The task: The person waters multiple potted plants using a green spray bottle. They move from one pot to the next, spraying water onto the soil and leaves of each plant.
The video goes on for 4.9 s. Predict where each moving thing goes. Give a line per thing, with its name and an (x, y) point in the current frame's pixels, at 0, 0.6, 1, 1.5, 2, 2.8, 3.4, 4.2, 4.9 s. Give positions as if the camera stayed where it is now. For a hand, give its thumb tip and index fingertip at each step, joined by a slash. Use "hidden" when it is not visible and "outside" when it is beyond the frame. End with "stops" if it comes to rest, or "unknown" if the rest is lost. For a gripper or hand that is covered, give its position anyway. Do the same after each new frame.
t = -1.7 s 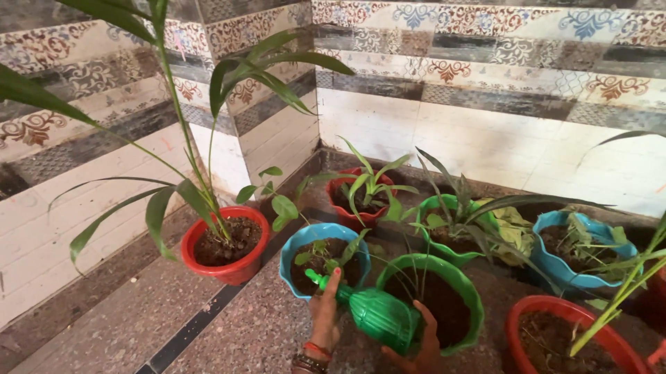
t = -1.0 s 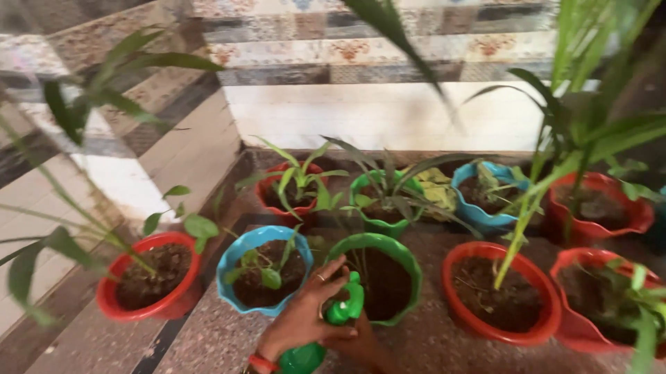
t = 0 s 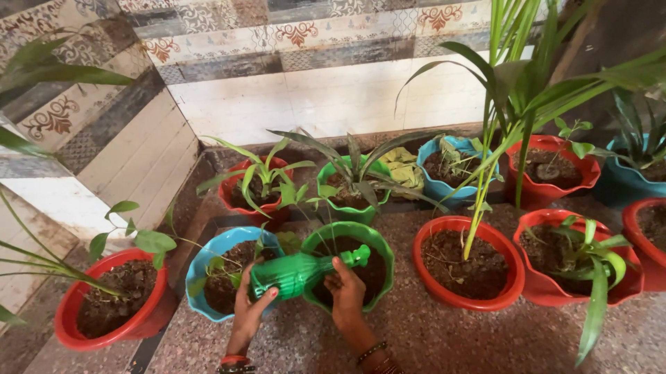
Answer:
green spray bottle: (298, 273) (293, 273) (295, 275) (400, 289) (423, 272) (411, 272) (440, 275) (496, 270) (619, 272)
left hand: (277, 287)/(261, 258) (278, 297)/(259, 255) (279, 299)/(260, 257) (389, 325)/(367, 269) (410, 282)/(390, 250) (380, 269)/(373, 256) (414, 278)/(395, 258) (494, 288)/(459, 263) (625, 313)/(564, 262)
right hand: (338, 260)/(335, 263) (339, 257)/(332, 265) (340, 259)/(336, 262) (448, 263)/(435, 267) (468, 257)/(455, 263) (455, 257)/(447, 265) (492, 255)/(486, 261) (533, 248)/(527, 259) outside/(651, 232)

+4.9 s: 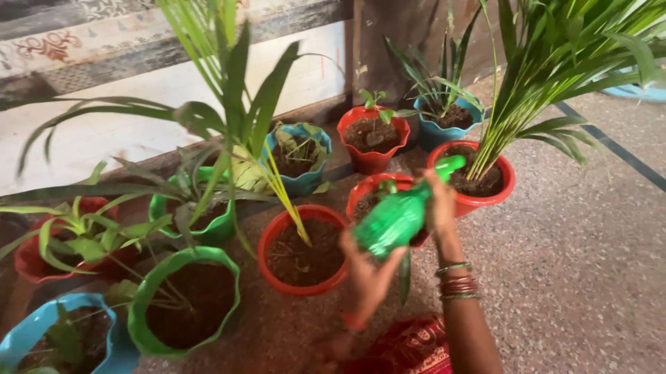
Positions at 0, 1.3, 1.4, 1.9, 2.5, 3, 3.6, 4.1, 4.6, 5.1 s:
green spray bottle: (399, 217) (448, 196) (444, 182) (418, 144) (417, 145) (417, 145) (418, 144) (413, 146) (370, 174) (369, 173)
left hand: (399, 253)/(358, 225) (460, 230)/(422, 195) (447, 214)/(416, 173) (414, 164)/(398, 140) (419, 164)/(399, 149) (420, 164)/(396, 147) (419, 162)/(396, 146) (409, 165)/(389, 138) (375, 196)/(345, 174) (377, 194)/(344, 172)
right hand: (432, 172)/(419, 174) (463, 153)/(454, 162) (464, 140)/(453, 146) (438, 114)/(436, 123) (426, 112)/(426, 122) (428, 112)/(426, 126) (431, 111)/(427, 118) (440, 113)/(438, 114) (383, 136)/(380, 147) (376, 139)/(378, 145)

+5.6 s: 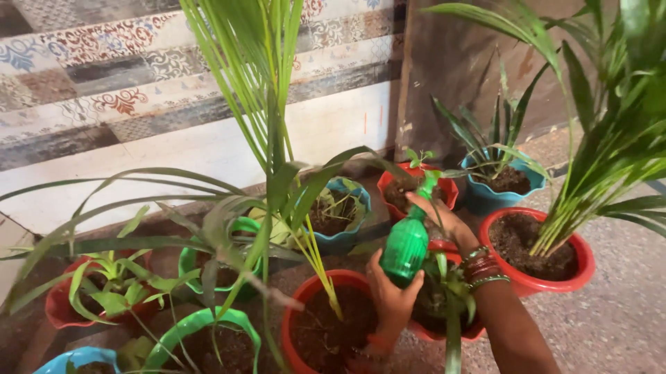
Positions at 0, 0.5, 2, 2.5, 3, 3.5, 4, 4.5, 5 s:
green spray bottle: (408, 241) (356, 277) (360, 273) (320, 337) (254, 326) (250, 322) (250, 324) stops
left hand: (420, 274)/(380, 251) (386, 295)/(338, 296) (388, 298)/(343, 290) outside/(281, 358) (275, 364)/(222, 355) (266, 354)/(214, 345) (266, 356)/(215, 346) (267, 355)/(216, 347) (250, 370)/(199, 351)
right hand: (411, 195)/(408, 204) (335, 233)/(330, 242) (350, 228)/(341, 235) (338, 287)/(331, 255) (251, 274)/(247, 282) (248, 272)/(244, 278) (246, 270)/(244, 280) (243, 272)/(239, 280) (257, 266)/(256, 274)

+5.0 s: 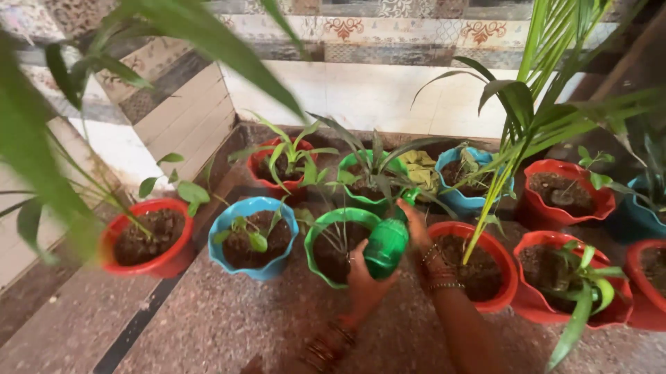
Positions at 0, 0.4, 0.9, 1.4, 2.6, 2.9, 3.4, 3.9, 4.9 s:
green spray bottle: (388, 241) (285, 298) (273, 257) (288, 213) (284, 218) (283, 218) (283, 219) (284, 222) (184, 265)
left hand: (398, 269)/(365, 238) (274, 353)/(257, 289) (282, 277)/(251, 241) (297, 234)/(260, 214) (294, 230)/(256, 214) (293, 230)/(255, 213) (292, 230)/(255, 214) (292, 247)/(264, 234) (141, 256)/(140, 260)
right hand: (401, 201)/(394, 207) (311, 275)/(309, 256) (304, 208)/(300, 209) (299, 182)/(292, 185) (293, 178)/(291, 186) (292, 177)/(290, 185) (296, 179)/(292, 182) (286, 173)/(283, 168) (219, 299)/(195, 252)

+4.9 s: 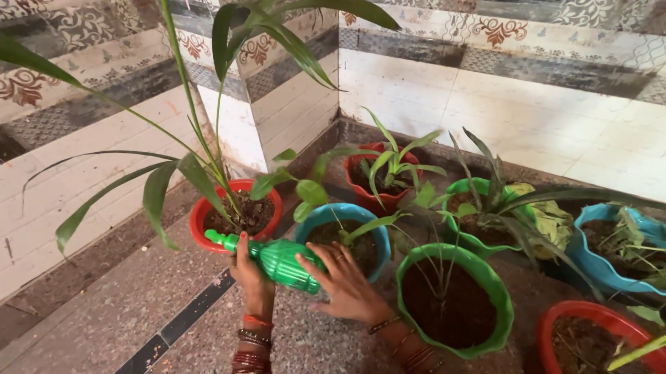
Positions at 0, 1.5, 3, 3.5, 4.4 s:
green spray bottle: (281, 261) (277, 254) (278, 251) (282, 264) (339, 280)
left hand: (244, 237)/(240, 238) (250, 219)/(254, 219) (254, 214)/(258, 219) (286, 225)/(267, 197) (327, 326)/(325, 260)
right hand: (308, 311)/(298, 254) (300, 299)/(295, 265) (298, 291)/(292, 258) (303, 328)/(310, 275) (356, 252)/(356, 258)

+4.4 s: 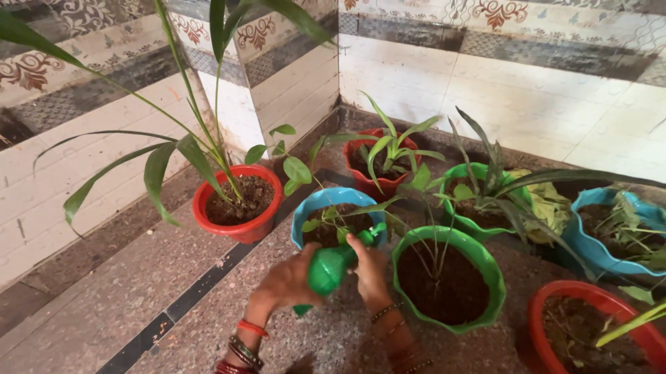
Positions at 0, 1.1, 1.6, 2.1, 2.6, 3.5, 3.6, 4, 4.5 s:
green spray bottle: (333, 264) (318, 257) (374, 278) (392, 265) (388, 267) (515, 319) (529, 316) (542, 326) (535, 330)
left hand: (321, 307)/(319, 245) (300, 295)/(309, 234) (359, 303)/(359, 237) (373, 278)/(364, 231) (371, 279)/(365, 234) (506, 351)/(475, 280) (521, 347)/(493, 277) (531, 331)/(515, 287) (513, 330)/(505, 302)
right hand: (350, 237)/(350, 244) (341, 237)/(346, 229) (422, 280)/(410, 283) (434, 274)/(427, 271) (430, 275)/(426, 276) (579, 327)/(560, 319) (583, 328)/(559, 319) (601, 342)/(586, 333) (591, 341)/(582, 338)

